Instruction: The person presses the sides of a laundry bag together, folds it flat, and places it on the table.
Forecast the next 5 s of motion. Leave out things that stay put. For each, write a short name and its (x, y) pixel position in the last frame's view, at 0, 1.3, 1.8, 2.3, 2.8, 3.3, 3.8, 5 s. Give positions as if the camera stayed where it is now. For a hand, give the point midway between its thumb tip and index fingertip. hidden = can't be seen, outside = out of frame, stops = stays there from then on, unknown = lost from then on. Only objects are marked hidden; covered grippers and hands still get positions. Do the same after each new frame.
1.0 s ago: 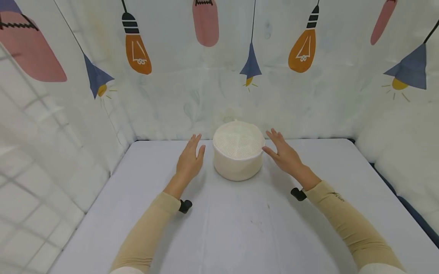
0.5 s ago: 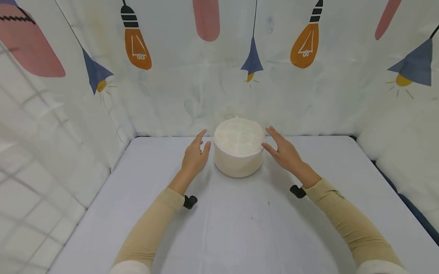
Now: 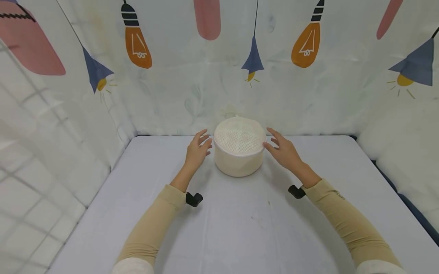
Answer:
left hand: (202, 134) (211, 138) (211, 139) (210, 140) (210, 141) (210, 143) stops
right hand: (260, 136) (258, 138) (258, 138) (256, 139) (256, 140) (255, 141) (254, 142) (253, 145)

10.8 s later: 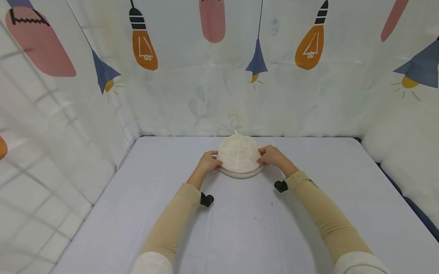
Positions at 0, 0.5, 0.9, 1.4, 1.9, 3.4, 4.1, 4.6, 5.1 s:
left hand: (213, 159) (214, 159) (213, 158) (213, 157) (210, 152) (224, 154) (225, 156) unknown
right hand: (252, 157) (252, 157) (252, 156) (254, 153) (254, 151) (241, 152) (241, 155) stops

